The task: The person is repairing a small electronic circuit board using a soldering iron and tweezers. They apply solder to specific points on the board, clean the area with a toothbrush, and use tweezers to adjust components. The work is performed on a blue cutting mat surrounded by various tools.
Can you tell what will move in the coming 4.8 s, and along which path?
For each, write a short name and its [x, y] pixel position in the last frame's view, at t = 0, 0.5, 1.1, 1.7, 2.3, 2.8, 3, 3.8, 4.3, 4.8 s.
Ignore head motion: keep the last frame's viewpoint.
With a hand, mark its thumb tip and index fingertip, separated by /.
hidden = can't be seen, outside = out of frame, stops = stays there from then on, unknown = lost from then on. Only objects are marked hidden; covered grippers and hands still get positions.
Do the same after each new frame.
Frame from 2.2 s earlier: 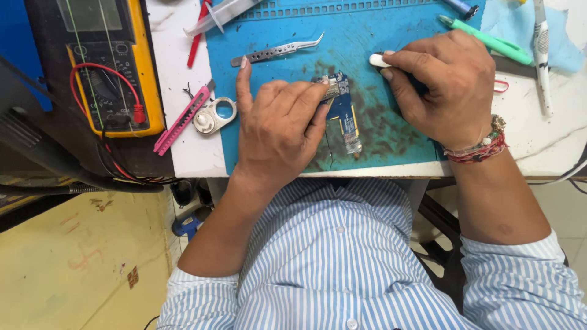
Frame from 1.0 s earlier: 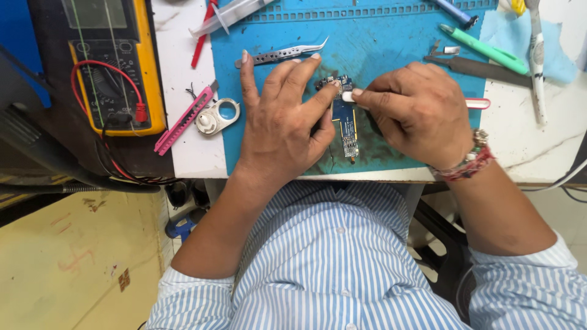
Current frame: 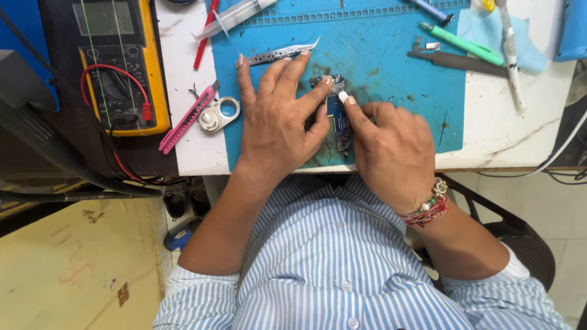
red and white toothbrush: [374, 142] [365, 135] [361, 121] [450, 56] stops
curved metal tweezers: [278, 54] [278, 54] [278, 54] [278, 54] [315, 110] [378, 160] [383, 160] [435, 134] [389, 105] [382, 110]
left hand: [325, 110]/[327, 82] [324, 109]/[327, 81] [324, 112]/[325, 83] [311, 106]/[307, 66] [308, 116]/[304, 104] [341, 172]/[341, 164] [340, 172]/[339, 164] [336, 142]/[329, 139] [333, 120]/[325, 92] [333, 119]/[326, 91]
right hand: [358, 128]/[346, 102] [348, 116]/[340, 85] [348, 110]/[339, 78] [373, 103]/[381, 75] [355, 133]/[370, 110] [386, 166]/[384, 155] [403, 163]/[400, 156] [415, 136]/[418, 130] [374, 105]/[379, 92] [368, 107]/[372, 99]

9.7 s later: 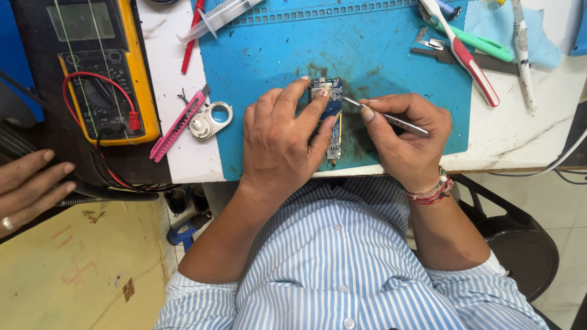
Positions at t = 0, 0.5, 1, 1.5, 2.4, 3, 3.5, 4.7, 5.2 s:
curved metal tweezers: [385, 116] [386, 117] [389, 117] [389, 119] [383, 120] [399, 124] [394, 129] stops
small blue circuit board: [331, 112] [331, 112] [331, 113] [332, 113] [335, 120] [326, 108] [324, 104] stops
left hand: [332, 122]/[322, 93] [332, 122]/[321, 93] [331, 122]/[322, 93] [331, 122]/[323, 93] [339, 139]/[329, 95] [326, 136]/[341, 89] stops

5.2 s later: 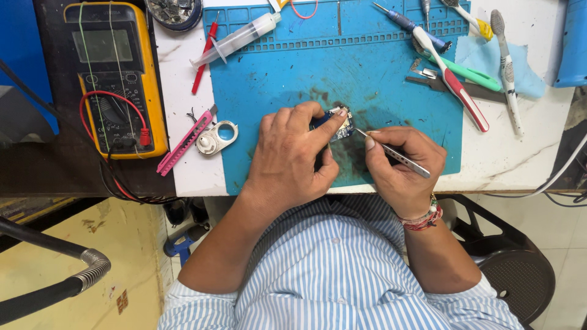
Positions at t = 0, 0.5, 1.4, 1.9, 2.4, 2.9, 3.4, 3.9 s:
left hand: [327, 157]/[341, 113] [326, 158]/[340, 114] [327, 156]/[340, 112] [326, 157]/[340, 113] [327, 157]/[340, 113] [328, 158]/[340, 115] [326, 157]/[339, 114] [340, 155]/[335, 144]
right hand: [372, 139]/[376, 136] [370, 141]/[373, 136] [369, 141]/[372, 136] [368, 142]/[371, 136] [368, 142]/[371, 136] [367, 144]/[369, 138] [368, 144]/[369, 138] [382, 150]/[383, 143]

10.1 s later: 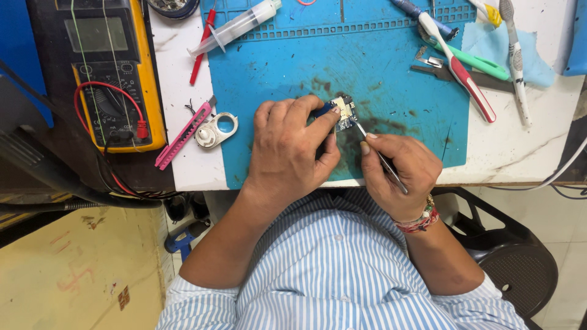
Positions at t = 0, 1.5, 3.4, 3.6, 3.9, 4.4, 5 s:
curved metal tweezers: [381, 158] [382, 153] outside outside hidden hidden hidden
green soldering iron: hidden hidden hidden outside [404, 168] [384, 177] [383, 177]

